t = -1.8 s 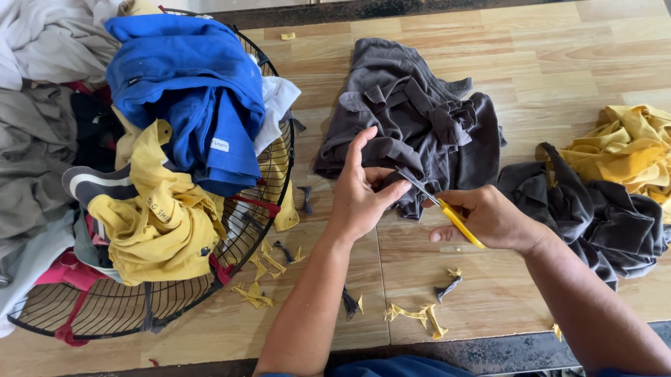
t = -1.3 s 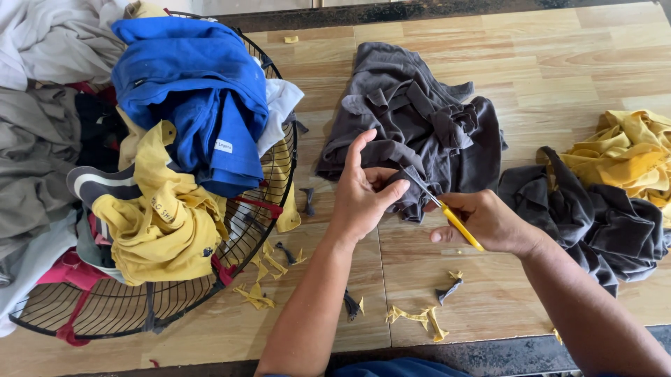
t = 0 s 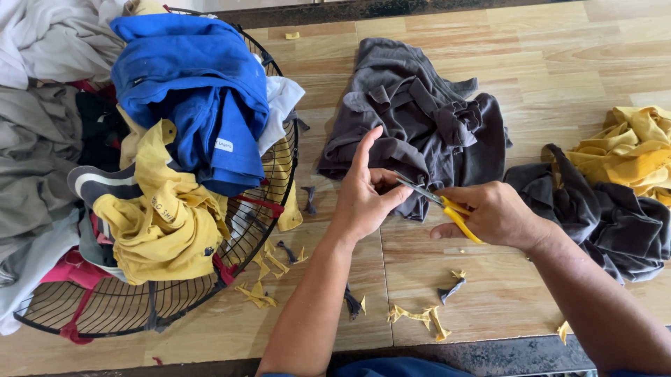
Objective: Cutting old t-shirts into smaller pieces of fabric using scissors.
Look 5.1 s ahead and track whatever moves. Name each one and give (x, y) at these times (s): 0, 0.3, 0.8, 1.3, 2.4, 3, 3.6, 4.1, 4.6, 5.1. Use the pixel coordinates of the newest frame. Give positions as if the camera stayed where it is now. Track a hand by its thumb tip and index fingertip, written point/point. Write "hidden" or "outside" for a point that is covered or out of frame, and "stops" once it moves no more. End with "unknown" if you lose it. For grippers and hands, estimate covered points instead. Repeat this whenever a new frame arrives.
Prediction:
yellow-handled scissors: (442, 203) (448, 204) (443, 153) (440, 155) (462, 145) (464, 147) (455, 146) (423, 169) (424, 170) (412, 178)
left hand: (407, 191)/(380, 132) (404, 195)/(373, 134) (396, 168)/(361, 135) (380, 164)/(346, 134) (380, 163)/(346, 125) (401, 173)/(385, 148) (395, 173)/(389, 162) (384, 166)/(365, 143) (391, 169)/(359, 133) (396, 169)/(349, 132)
right hand: (436, 236)/(437, 195) (446, 238)/(444, 198) (404, 183)/(411, 150) (397, 182)/(408, 152) (412, 161)/(423, 131) (410, 172)/(426, 138) (406, 176)/(418, 144) (396, 170)/(420, 132) (399, 171)/(432, 124) (391, 187)/(415, 124)

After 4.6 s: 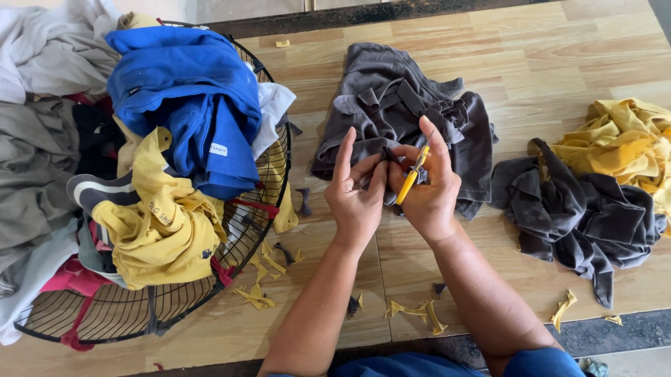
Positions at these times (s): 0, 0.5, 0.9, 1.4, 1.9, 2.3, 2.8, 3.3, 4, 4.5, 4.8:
yellow-handled scissors: (416, 168) (405, 176) (441, 153) (446, 144) (471, 135) (449, 159) (446, 150) (449, 157) (443, 167) (428, 178) (438, 156)
left hand: (384, 167)/(352, 132) (390, 168)/(342, 132) (383, 167)/(354, 129) (388, 173)/(365, 129) (389, 176)/(367, 134) (390, 177)/(368, 138) (393, 180)/(363, 133) (389, 182)/(365, 138) (386, 176)/(362, 142) (380, 169)/(345, 140) (387, 179)/(350, 132)
right hand: (392, 169)/(423, 122) (385, 185)/(406, 123) (394, 168)/(420, 115) (403, 173)/(414, 126) (422, 155)/(438, 113) (403, 175)/(411, 139) (401, 181)/(410, 135) (399, 178)/(420, 124) (392, 176)/(421, 124) (393, 177)/(400, 133) (391, 180)/(402, 134)

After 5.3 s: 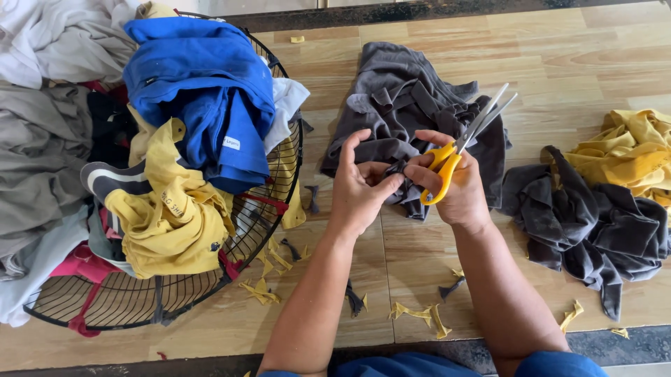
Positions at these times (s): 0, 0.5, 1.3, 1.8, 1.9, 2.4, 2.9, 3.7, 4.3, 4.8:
yellow-handled scissors: (458, 149) (460, 150) (439, 181) (434, 182) (435, 184) (440, 197) (435, 192) (429, 204) stops
left hand: (397, 180)/(368, 134) (399, 180)/(370, 137) (396, 184)/(356, 128) (397, 179)/(355, 130) (401, 186)/(361, 130) (412, 196)/(381, 137) (410, 171)/(374, 137) (407, 186)/(377, 139) (408, 191)/(383, 145) (410, 194)/(386, 148)
right hand: (407, 175)/(419, 134) (411, 175)/(423, 133) (448, 225)/(426, 175) (434, 218)/(429, 176) (435, 226)/(426, 176) (445, 236)/(437, 190) (423, 218)/(425, 210) (417, 237)/(418, 200) (416, 229)/(433, 195) (422, 227)/(438, 198)

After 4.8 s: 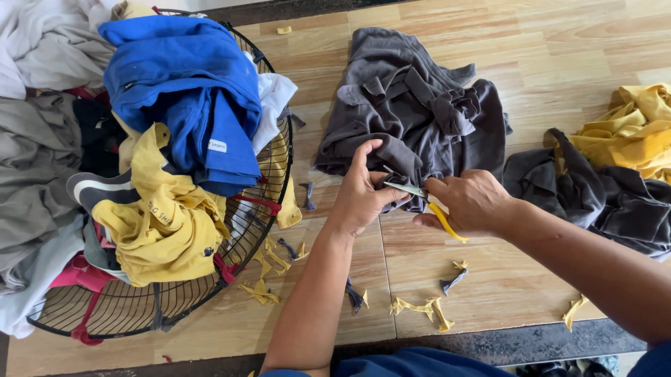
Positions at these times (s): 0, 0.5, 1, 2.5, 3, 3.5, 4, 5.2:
yellow-handled scissors: (428, 199) (430, 194) (426, 199) (417, 195) (415, 194) (420, 192) (441, 179) (464, 160)
left hand: (406, 192)/(380, 144) (397, 179)/(379, 143) (408, 172)/(402, 165) (401, 164)/(402, 171) (404, 167)/(403, 176) (411, 170)/(412, 179) (405, 168)/(408, 179) (409, 175)/(414, 176)
right hand: (420, 223)/(436, 193) (420, 222)/(436, 194) (411, 226)/(422, 209) (399, 203)/(427, 191) (390, 210)/(422, 194) (397, 209)/(425, 190) (412, 184)/(427, 156) (420, 183)/(435, 142)

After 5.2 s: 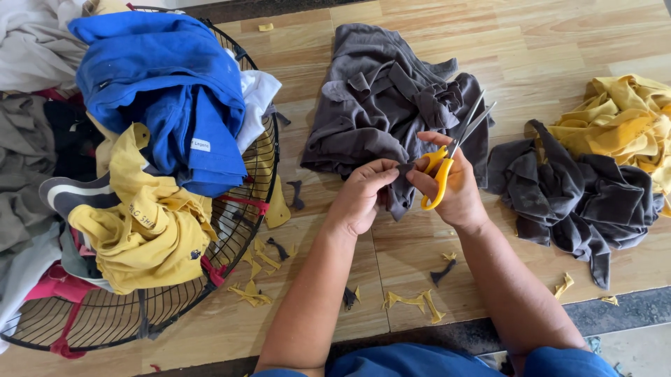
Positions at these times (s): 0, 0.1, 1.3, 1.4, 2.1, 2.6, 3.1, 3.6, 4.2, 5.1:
yellow-handled scissors: (450, 153) (449, 153) (422, 171) (410, 184) (402, 197) (395, 187) (395, 189) (393, 187) (421, 182) (441, 153)
left hand: (397, 170)/(401, 171) (400, 171)/(405, 172) (375, 159)/(375, 155) (367, 155)/(368, 151) (364, 153)/(363, 144) (378, 161)/(375, 154) (379, 159)/(379, 159) (381, 161)/(381, 159) (356, 146)/(359, 154) (383, 168)/(377, 138)
right hand: (408, 178)/(421, 136) (406, 180)/(421, 135) (398, 199)/(400, 169) (397, 214)/(396, 193) (392, 219)/(395, 222) (382, 210)/(387, 211) (376, 216)/(386, 203) (379, 210)/(390, 209) (404, 218)/(409, 208) (390, 174)/(407, 146)

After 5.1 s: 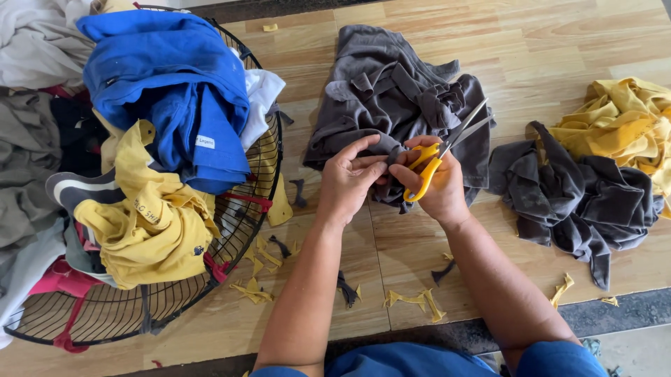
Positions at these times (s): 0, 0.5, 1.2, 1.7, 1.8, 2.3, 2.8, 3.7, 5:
yellow-handled scissors: (440, 152) (439, 151) (435, 153) (440, 148) (442, 146) (451, 144) (437, 147) (480, 130) (448, 141)
left hand: (383, 167)/(377, 137) (384, 168)/(377, 144) (378, 164)/(376, 147) (384, 165)/(373, 139) (382, 162)/(370, 139) (385, 166)/(370, 146) (395, 182)/(385, 147) (328, 136)/(327, 133) (431, 202)/(408, 133)
right hand: (390, 172)/(407, 144) (399, 169)/(410, 145) (399, 172)/(411, 141) (400, 173)/(408, 139) (401, 171)/(410, 138) (405, 165)/(416, 134) (397, 171)/(404, 145) (443, 160)/(441, 129) (416, 156)/(415, 155)

